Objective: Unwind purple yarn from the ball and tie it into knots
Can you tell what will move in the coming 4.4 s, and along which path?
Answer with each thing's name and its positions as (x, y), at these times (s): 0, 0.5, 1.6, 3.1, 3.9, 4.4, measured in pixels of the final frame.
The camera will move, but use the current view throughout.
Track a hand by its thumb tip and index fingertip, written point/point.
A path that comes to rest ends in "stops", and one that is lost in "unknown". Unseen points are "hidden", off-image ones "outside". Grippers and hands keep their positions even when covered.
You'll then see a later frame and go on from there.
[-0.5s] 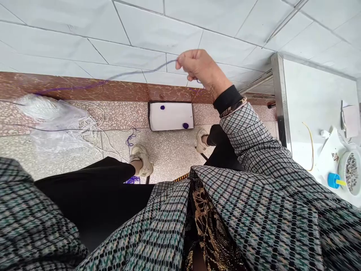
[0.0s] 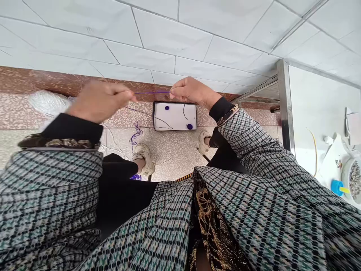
small purple yarn ball: (167, 108) (167, 108) hidden (160, 110) (157, 65) (183, 86)
purple yarn strand: (152, 93) (139, 99) (142, 108) (132, 105) (156, 103) (165, 117)
left hand: (133, 96)/(135, 103) (104, 91)/(103, 79) (141, 103)/(144, 102) (130, 109)/(132, 118) (158, 68)/(158, 82) (177, 94)/(175, 102)
right hand: (172, 94)/(172, 99) (176, 97)/(177, 102) (143, 107)/(145, 111) (156, 107)/(158, 109) (154, 69)/(155, 62) (184, 89)/(181, 86)

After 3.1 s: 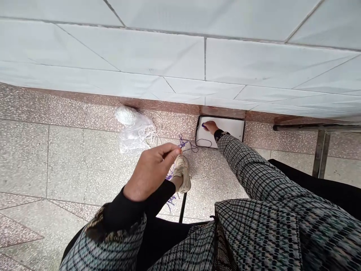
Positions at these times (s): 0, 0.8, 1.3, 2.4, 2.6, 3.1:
small purple yarn ball: (204, 126) (225, 110) (244, 119) (243, 120) (250, 128) (263, 104)
purple yarn strand: (183, 145) (210, 155) (218, 172) (214, 170) (234, 126) (240, 126)
left hand: (180, 152)/(181, 160) (224, 119)/(219, 133) (242, 151)/(234, 154) (242, 152)/(232, 156) (226, 134)/(224, 141) (228, 140)/(225, 144)
right hand: (200, 122)/(202, 123) (220, 125)/(223, 115) (246, 129)/(244, 126) (241, 132)/(248, 126) (244, 153)/(250, 135) (244, 135)/(251, 129)

